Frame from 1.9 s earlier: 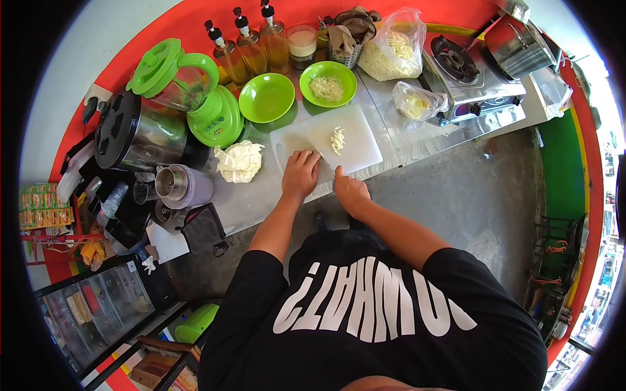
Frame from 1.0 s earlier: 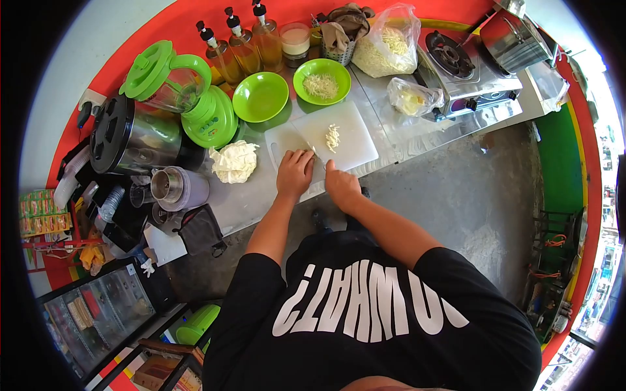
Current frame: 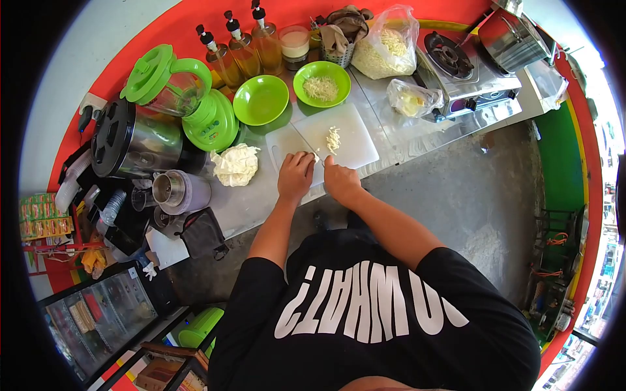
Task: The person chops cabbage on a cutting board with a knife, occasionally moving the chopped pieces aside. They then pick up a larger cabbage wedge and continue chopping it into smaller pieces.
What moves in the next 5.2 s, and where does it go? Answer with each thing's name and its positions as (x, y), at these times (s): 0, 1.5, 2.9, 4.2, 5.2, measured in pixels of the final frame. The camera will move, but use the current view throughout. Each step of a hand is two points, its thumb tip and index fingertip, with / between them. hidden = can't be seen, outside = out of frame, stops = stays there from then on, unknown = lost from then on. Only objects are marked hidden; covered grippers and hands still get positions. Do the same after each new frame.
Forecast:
kitchen knife: (309, 146) (309, 150) (334, 144) (317, 147) (316, 144)
right hand: (331, 172)/(333, 168) (331, 180)/(333, 171) (356, 174)/(360, 166) (337, 174)/(340, 169) (339, 172)/(340, 165)

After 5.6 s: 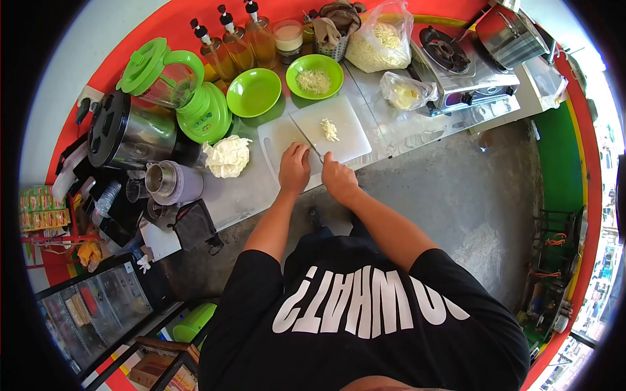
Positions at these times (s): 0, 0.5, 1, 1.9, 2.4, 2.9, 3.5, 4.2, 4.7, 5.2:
right hand: (329, 168)/(331, 164) (326, 168)/(329, 164) (326, 173)/(330, 169) (330, 182)/(332, 172) (329, 180)/(331, 170) (337, 177)/(341, 168) (324, 177)/(328, 169) (320, 173)/(322, 163) stops

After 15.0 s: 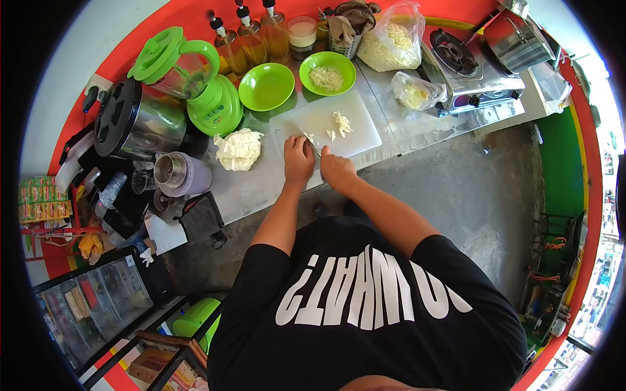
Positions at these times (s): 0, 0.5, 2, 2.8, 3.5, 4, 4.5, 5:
kitchen knife: (307, 139) (306, 137) (303, 136) (304, 140) (303, 146) (344, 130) (336, 140) (330, 137)
left hand: (306, 144)/(307, 139) (307, 145)/(307, 141) (307, 146)/(306, 143) (307, 146)/(304, 145) (300, 151)/(298, 148) (314, 171)/(308, 150) (321, 169)/(309, 148) (264, 152)/(259, 137)
right hand: (328, 166)/(329, 157) (331, 173)/(330, 161) (328, 162)/(329, 155) (326, 167)/(327, 159) (336, 171)/(335, 162) (371, 156)/(372, 147) (373, 158)/(370, 150) (356, 157)/(358, 148)

